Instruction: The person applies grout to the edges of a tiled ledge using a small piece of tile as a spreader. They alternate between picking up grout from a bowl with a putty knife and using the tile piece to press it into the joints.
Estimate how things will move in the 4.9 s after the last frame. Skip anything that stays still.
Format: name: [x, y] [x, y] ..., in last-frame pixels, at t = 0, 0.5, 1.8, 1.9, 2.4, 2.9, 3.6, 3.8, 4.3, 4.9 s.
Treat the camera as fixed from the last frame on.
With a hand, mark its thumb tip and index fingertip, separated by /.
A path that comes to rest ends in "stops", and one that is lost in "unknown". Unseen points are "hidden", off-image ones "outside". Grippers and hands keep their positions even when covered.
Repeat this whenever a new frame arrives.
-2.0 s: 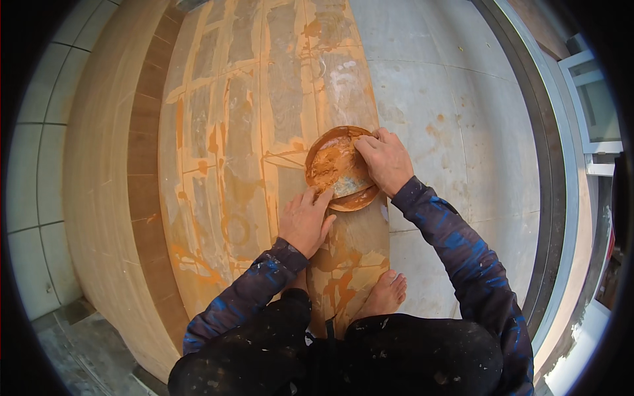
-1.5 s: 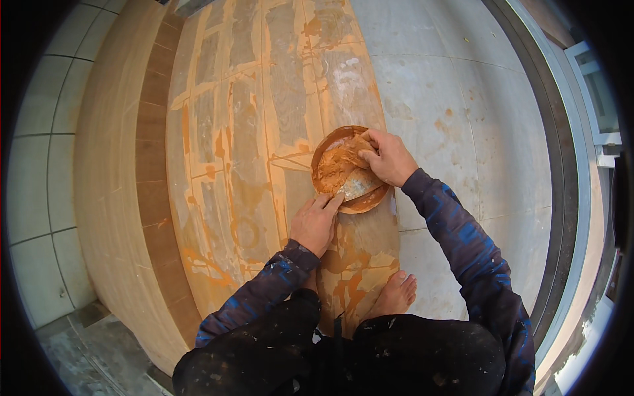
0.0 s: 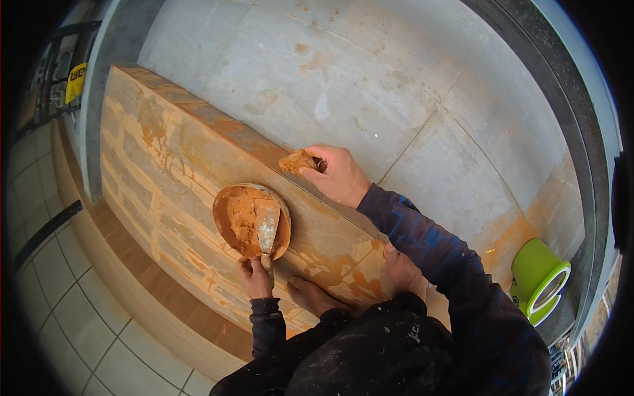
small grout-covered tile piece spreader: [296, 161] [351, 150] [274, 146] [263, 152] [321, 189] [309, 186] [305, 174] [266, 161] [259, 136] [346, 206]
left hand: [254, 252]/[255, 251] [303, 191]/[299, 185] [234, 267]/[232, 264] [233, 267]/[231, 264] [232, 269]/[230, 265] [231, 278]/[230, 276] [232, 274]/[232, 272] [233, 275]/[232, 272] [237, 277]/[236, 275] [237, 271]/[236, 268]
right hand: [306, 169]/[306, 157] [356, 154]/[355, 148] [293, 152]/[279, 143] [281, 150]/[266, 145] [331, 196]/[318, 185] [315, 190]/[306, 176] [314, 185]/[306, 172] [277, 168]/[270, 152] [272, 140]/[263, 133] [356, 207]/[343, 200]

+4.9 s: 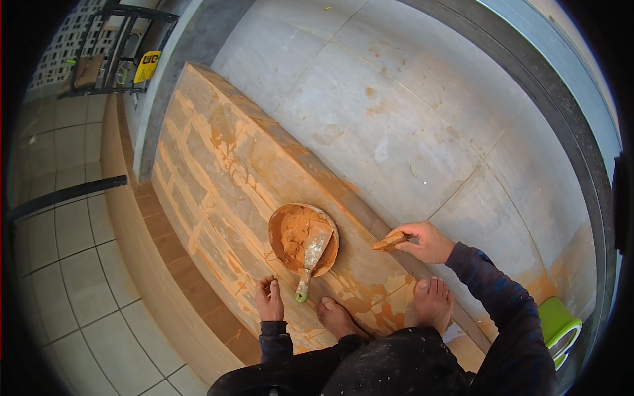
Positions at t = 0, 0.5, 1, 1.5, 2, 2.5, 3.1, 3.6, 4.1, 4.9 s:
small grout-covered tile piece spreader: [390, 241] [366, 235] [316, 185] [381, 261] [373, 237] [356, 216] [395, 260] [364, 274] [392, 248] [381, 222]
right hand: [399, 243]/[389, 235] [374, 243]/[367, 229] [328, 185]/[319, 182] [388, 258]/[383, 254] [382, 245]/[374, 230] [371, 215]/[354, 211] [405, 263]/[396, 255] [370, 277]/[365, 265] [400, 248]/[392, 239] [386, 230]/[378, 219]

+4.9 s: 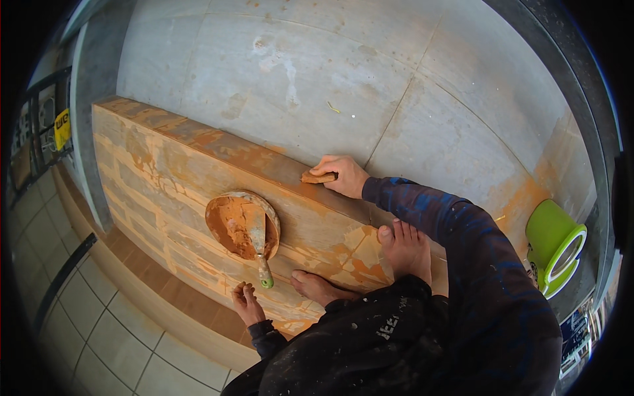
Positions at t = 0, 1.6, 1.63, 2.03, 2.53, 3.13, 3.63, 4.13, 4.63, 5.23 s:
small grout-covered tile piece spreader: [318, 177] [315, 165] [315, 166] [319, 177] [313, 165] [305, 163] [300, 174] [325, 188] [330, 216] [323, 183]
right hand: [326, 183]/[315, 175] [324, 172]/[315, 164] [324, 172]/[313, 164] [337, 181]/[320, 173] [323, 169]/[318, 162] [316, 168]/[309, 165] [313, 183]/[300, 179] [337, 202]/[322, 185] [336, 227]/[328, 208] [333, 188]/[324, 180]

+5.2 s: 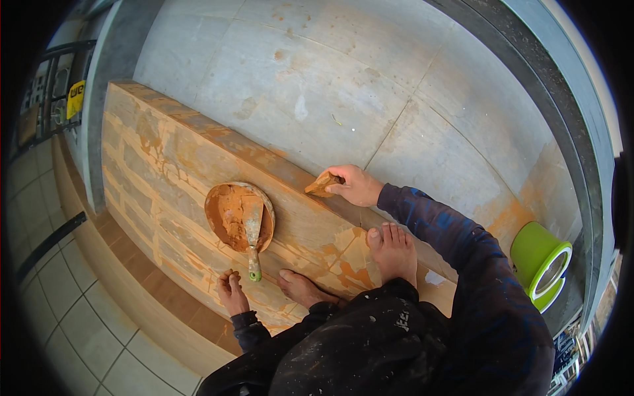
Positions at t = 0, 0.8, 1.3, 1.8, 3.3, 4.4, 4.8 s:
small grout-covered tile piece spreader: [322, 184] [327, 221] [319, 198] [345, 213] [385, 194] [395, 195] [348, 163]
left hand: [231, 274]/[232, 271] [229, 279]/[230, 276] [229, 278]/[230, 274] [231, 286]/[231, 282] [232, 289]/[231, 283] [354, 218]/[350, 214] [346, 177]/[342, 172]
right hand: [330, 189]/[323, 181] [328, 236]/[324, 220] [327, 206]/[319, 192] [350, 217]/[339, 206] [388, 200]/[383, 185] [397, 203]/[396, 192] [358, 177]/[357, 167]

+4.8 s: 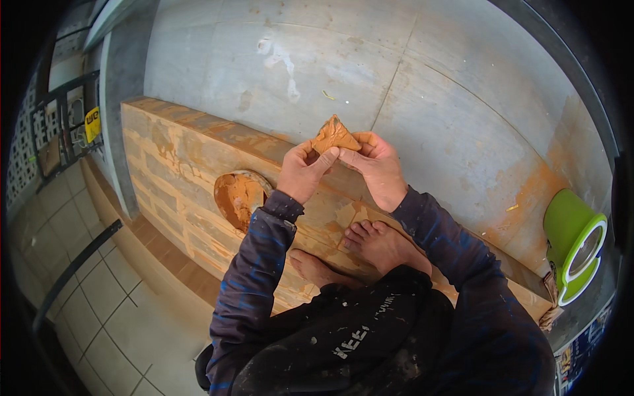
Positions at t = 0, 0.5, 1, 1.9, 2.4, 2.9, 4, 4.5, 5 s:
small grout-covered tile piece spreader: [335, 137] [187, 235] [208, 268] [206, 250] [205, 252] [206, 250] [206, 248] [205, 244] [202, 244]
putty knife with green handle: [257, 201] [265, 212] [340, 153] [372, 195] [391, 184] [392, 199] [385, 195] [381, 195] [389, 190]
left hand: [333, 152]/[332, 147] [188, 245]/[191, 237] [208, 276]/[210, 270] [205, 259]/[207, 254] [205, 260]/[206, 254] [205, 258]/[207, 252] [206, 255]/[208, 249] stops
right hand: [345, 150]/[346, 140] [268, 251]/[261, 250] [361, 132]/[345, 149] [392, 179]/[382, 193] [412, 159]/[403, 179] [421, 177]/[411, 197] [404, 181]/[402, 199] [359, 210]/[371, 210] [365, 201]/[377, 204]

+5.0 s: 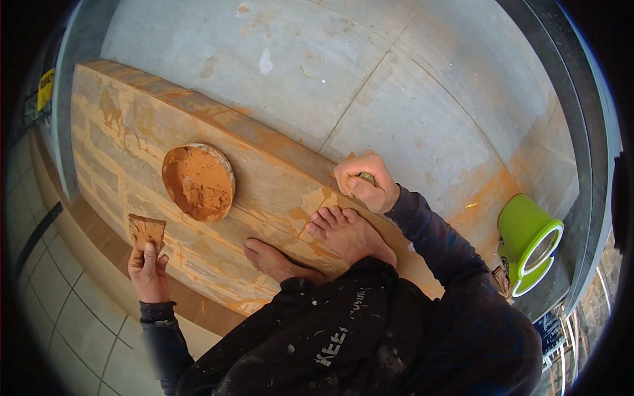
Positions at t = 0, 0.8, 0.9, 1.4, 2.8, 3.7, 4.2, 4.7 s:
small grout-covered tile piece spreader: [147, 233] [154, 219] [152, 222] [151, 220] [129, 226] [131, 204] stops
putty knife with green handle: [363, 178] [347, 179] [361, 173] [364, 173] [225, 167] stops
left hand: [147, 243]/[149, 236] [151, 231]/[152, 223] [151, 233]/[152, 224] [150, 233]/[152, 225] [129, 236]/[133, 229] [130, 215]/[133, 207] stops
right hand: [348, 186]/[356, 191] [379, 152]/[362, 172] [388, 141]/[376, 164] [389, 142]/[378, 167] [343, 166]/[339, 157] [326, 186]/[327, 167] [338, 177]/[336, 164] [330, 184]/[327, 165]

